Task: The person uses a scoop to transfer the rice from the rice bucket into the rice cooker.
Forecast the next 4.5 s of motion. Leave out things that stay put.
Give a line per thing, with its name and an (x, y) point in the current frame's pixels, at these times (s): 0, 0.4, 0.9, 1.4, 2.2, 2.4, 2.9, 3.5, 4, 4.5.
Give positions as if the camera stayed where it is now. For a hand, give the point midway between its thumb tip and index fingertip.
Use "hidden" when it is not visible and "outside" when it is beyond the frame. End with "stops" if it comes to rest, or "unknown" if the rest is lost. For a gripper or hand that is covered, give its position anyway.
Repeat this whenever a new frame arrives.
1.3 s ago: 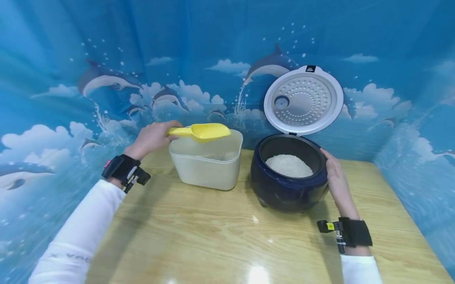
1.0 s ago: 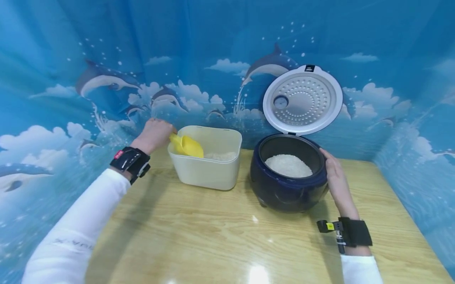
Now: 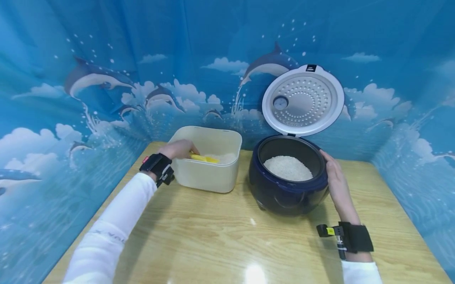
yellow plastic rice scoop: (205, 159) (210, 160) (206, 159) (202, 155) (198, 144) (198, 141) (225, 133) (268, 144) (281, 143) (266, 136)
left hand: (196, 158) (200, 158) (197, 157) (187, 151) (171, 147) (172, 146) (196, 136) (246, 134) (262, 131) (233, 134)

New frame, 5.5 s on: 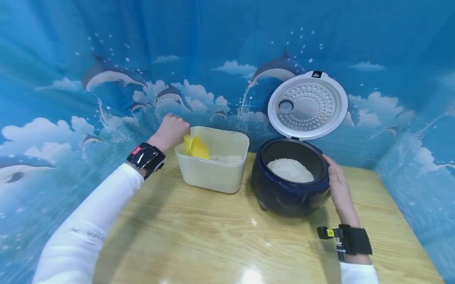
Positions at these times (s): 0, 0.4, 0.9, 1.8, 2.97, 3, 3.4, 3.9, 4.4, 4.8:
yellow plastic rice scoop: (197, 147) (206, 153) (213, 158) (218, 156) (207, 144) (207, 144) (206, 145) (227, 138) (267, 141) (273, 144)
left hand: (184, 137) (196, 147) (203, 156) (204, 152) (184, 144) (183, 144) (182, 146) (202, 138) (241, 136) (258, 133)

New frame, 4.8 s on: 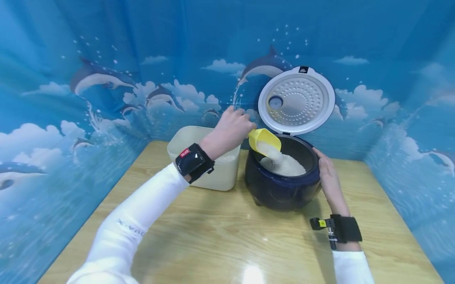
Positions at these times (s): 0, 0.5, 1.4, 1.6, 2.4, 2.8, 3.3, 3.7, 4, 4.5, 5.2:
yellow plastic rice scoop: (263, 140) (274, 136) (197, 130) (190, 137) (202, 153) (210, 157) (209, 157) (209, 157) (211, 155) (212, 153) (203, 147)
left hand: (249, 130) (258, 123) (178, 129) (172, 130) (191, 147) (197, 156) (199, 156) (200, 156) (200, 152) (196, 148) (180, 146)

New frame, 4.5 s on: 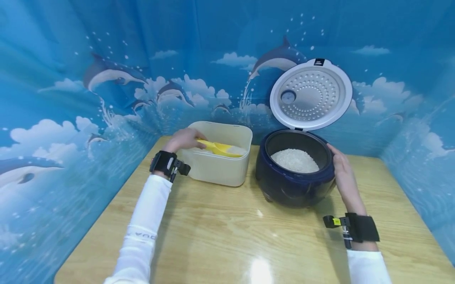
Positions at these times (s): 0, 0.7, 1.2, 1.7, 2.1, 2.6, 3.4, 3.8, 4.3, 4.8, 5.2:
yellow plastic rice scoop: (223, 149) (214, 143) (216, 141) (251, 138) (275, 142) (290, 145) (240, 122) (209, 137) (203, 145) (219, 151) (221, 155)
left hand: (206, 144) (190, 141) (190, 143) (223, 137) (254, 134) (275, 129) (215, 128) (188, 135) (194, 133) (206, 147) (209, 153)

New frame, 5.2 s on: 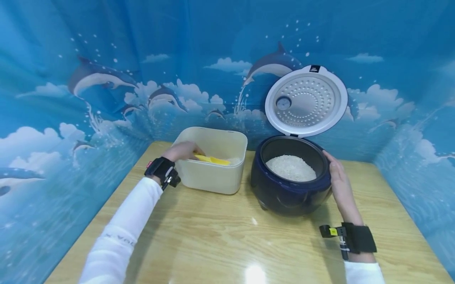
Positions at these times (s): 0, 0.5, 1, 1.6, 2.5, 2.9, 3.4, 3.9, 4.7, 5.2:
yellow plastic rice scoop: (215, 161) (218, 163) (216, 164) (218, 156) (206, 146) (220, 142) (281, 139) (291, 156) (284, 150) (277, 140)
left hand: (203, 159) (205, 159) (204, 160) (197, 152) (180, 149) (194, 144) (250, 140) (265, 160) (258, 160) (247, 144)

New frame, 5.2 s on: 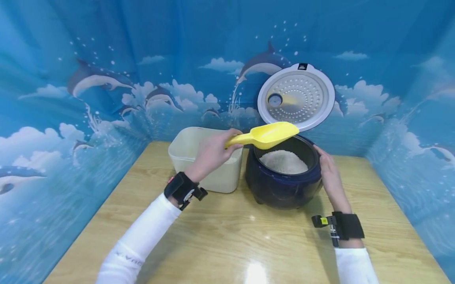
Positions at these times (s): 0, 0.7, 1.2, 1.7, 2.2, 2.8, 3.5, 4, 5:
yellow plastic rice scoop: (268, 136) (191, 144) (184, 151) (189, 154) (193, 156) (195, 157) (199, 154) (202, 147) (227, 135)
left hand: (240, 141) (173, 134) (180, 142) (182, 149) (188, 156) (193, 158) (184, 150) (177, 145) (199, 138)

